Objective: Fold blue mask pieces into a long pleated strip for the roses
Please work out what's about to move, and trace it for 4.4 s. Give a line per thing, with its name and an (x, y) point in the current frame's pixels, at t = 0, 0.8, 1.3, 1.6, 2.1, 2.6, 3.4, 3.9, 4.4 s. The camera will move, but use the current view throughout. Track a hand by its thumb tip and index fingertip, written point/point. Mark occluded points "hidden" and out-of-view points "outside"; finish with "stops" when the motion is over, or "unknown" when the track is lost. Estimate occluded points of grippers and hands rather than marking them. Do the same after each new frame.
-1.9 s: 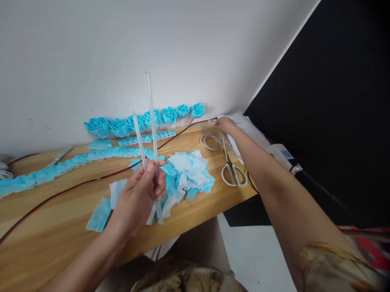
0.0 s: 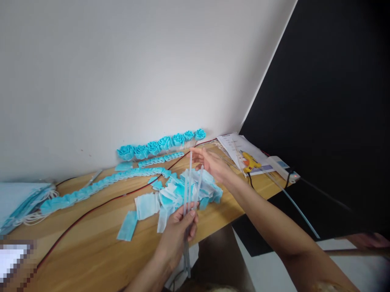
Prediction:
bundle of long clear glue sticks: (188, 209) (180, 205) (181, 194) (191, 202) (189, 211) (189, 214) (188, 212) (184, 204) (187, 188)
left hand: (199, 207)/(199, 208) (190, 207)/(190, 207) (189, 187)/(190, 186) (201, 198)/(198, 193) (198, 204)/(197, 201) (198, 205)/(196, 202) (199, 205)/(195, 202) (197, 202)/(193, 199) (203, 192)/(199, 189)
right hand: (199, 150)/(190, 152) (207, 148)/(211, 145) (208, 142)/(207, 145) (196, 168)/(198, 170) (201, 151)/(198, 156) (201, 150)/(199, 160) (201, 159)/(205, 167) (217, 151)/(219, 161) unknown

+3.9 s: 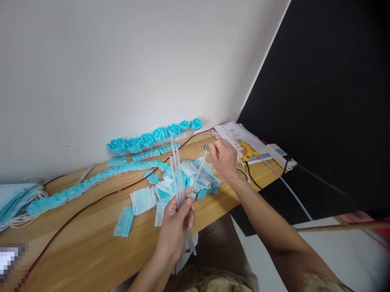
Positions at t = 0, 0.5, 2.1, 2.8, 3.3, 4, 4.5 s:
bundle of long clear glue sticks: (182, 198) (184, 181) (226, 144) (227, 151) stops
pair of short glue sticks: hidden hidden hidden hidden hidden (244, 131) (238, 138)
left hand: (194, 196)/(190, 192) (201, 185)/(197, 182) (200, 197)/(205, 188) (197, 196)/(202, 192) (195, 194)/(202, 191) (190, 197)/(198, 196) (192, 198)/(201, 197)

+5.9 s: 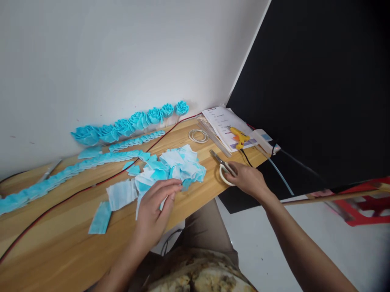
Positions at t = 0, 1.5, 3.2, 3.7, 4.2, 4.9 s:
white-handled scissors: (224, 167) (209, 172) stops
left hand: (174, 191)/(185, 190) (109, 223)/(120, 213) unknown
right hand: (224, 172)/(227, 172) (186, 134)/(185, 131) unknown

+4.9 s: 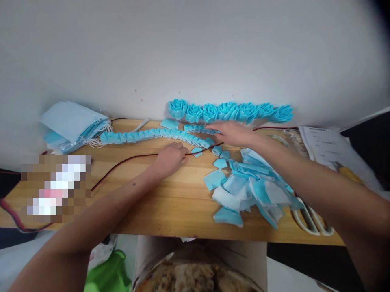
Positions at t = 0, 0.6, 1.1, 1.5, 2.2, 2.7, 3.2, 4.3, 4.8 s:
left hand: (185, 157)/(187, 155) (194, 158)/(191, 162) (200, 151)/(198, 153) (223, 165)/(218, 166) (164, 147)/(163, 134) (183, 154)/(180, 132) (175, 169)/(182, 171) (213, 189)/(221, 166) (271, 207)/(296, 182)
right hand: (216, 134)/(205, 131) (229, 147)/(223, 151) (216, 145)/(203, 141) (223, 137)/(215, 135) (186, 139)/(177, 130) (201, 145)/(191, 136) (264, 235)/(264, 255) (294, 169)/(289, 155) (306, 215)/(307, 205)

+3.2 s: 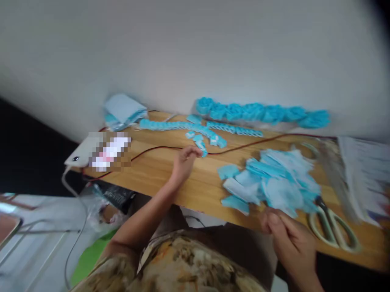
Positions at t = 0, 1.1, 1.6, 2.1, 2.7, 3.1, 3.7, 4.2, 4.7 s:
white-handled scissors: (329, 223) (329, 223) (334, 217) (337, 201) (342, 201) stops
pile of cut blue mask pieces: (271, 182) (266, 177) (260, 179) (266, 186) (258, 177) (269, 171) (262, 187) (250, 188) (263, 190)
left hand: (196, 154)/(202, 156) (228, 176)/(239, 158) (286, 208)/(320, 189) (311, 208)/(330, 198) (229, 197)/(236, 190) (251, 167)/(245, 169) (220, 196)/(236, 176) (246, 164)/(247, 154) (255, 162)/(261, 151)
right hand: (270, 216)/(268, 235) (318, 172)/(315, 159) (327, 225)/(331, 216) (335, 207)/(343, 200) (254, 200)/(254, 181) (284, 180)/(282, 187) (335, 211)/(326, 187) (270, 162)/(261, 154) unknown

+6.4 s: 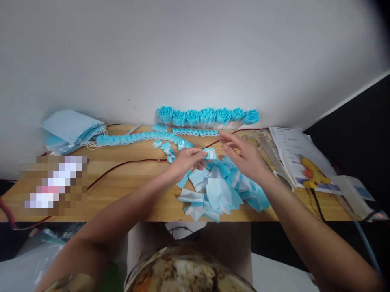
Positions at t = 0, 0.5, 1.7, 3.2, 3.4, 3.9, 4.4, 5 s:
small folded blue petal: (210, 154) (201, 157) (201, 141) (205, 141) (205, 141) (206, 140) hidden hidden
small folded blue petal: hidden hidden (176, 152) (176, 152) (178, 152) (178, 149) (188, 138) (185, 147)
left hand: (210, 151)/(209, 158) (200, 157)/(195, 162) (165, 143)/(169, 138) (175, 157)/(177, 143) (174, 153)/(179, 146) (171, 149)/(180, 140) (180, 151)/(178, 150) (183, 145)/(179, 151)
right hand: (220, 148)/(211, 137) (207, 154)/(203, 152) (200, 144)/(195, 138) (209, 142)/(203, 137) (206, 143)/(203, 137) (183, 157)/(175, 150) (193, 140)/(187, 133) (189, 146)/(183, 140)

